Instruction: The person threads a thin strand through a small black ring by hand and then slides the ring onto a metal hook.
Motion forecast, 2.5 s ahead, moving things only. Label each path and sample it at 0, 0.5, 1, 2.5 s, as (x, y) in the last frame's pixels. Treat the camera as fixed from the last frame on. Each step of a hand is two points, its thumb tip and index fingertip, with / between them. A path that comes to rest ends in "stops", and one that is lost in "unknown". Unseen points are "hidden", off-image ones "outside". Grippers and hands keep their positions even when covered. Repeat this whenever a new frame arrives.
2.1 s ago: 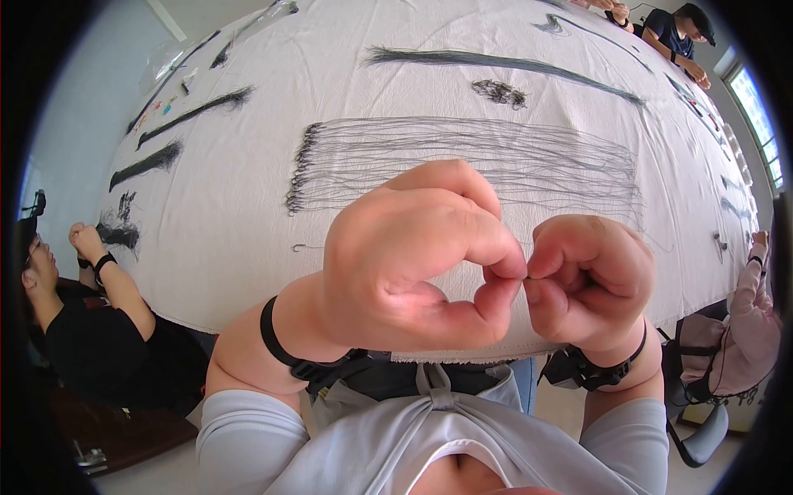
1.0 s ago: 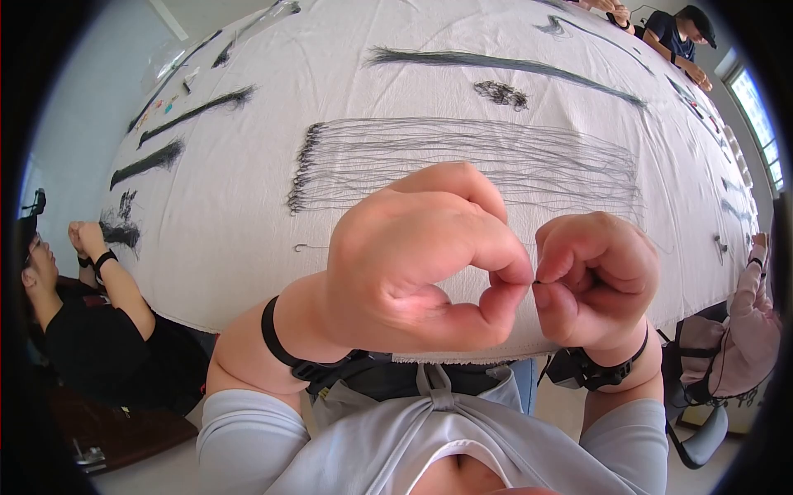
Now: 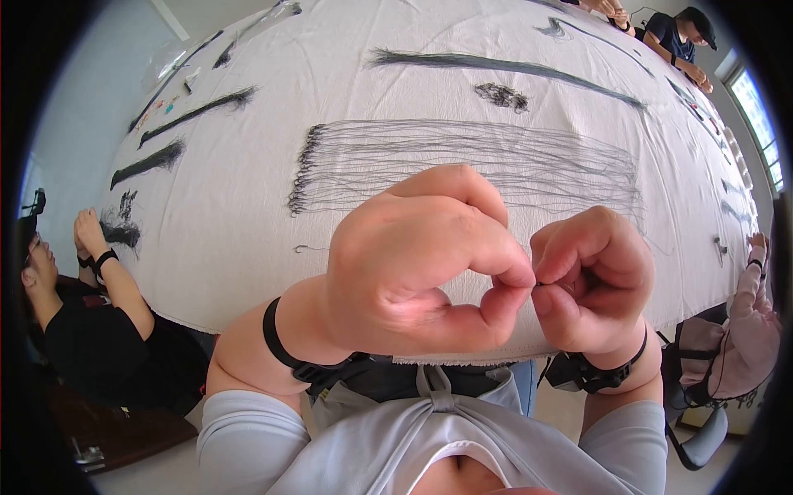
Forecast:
small metal hook with black ring and thin strand: (537, 285) (533, 285) (539, 277) (531, 265)
left hand: (496, 275)/(518, 280) (494, 278)/(511, 280) (503, 275)/(514, 270) (475, 250)/(513, 257)
right hand: (529, 296)/(544, 275) (531, 281)/(538, 278) (535, 284)/(554, 268) (530, 275)/(548, 256)

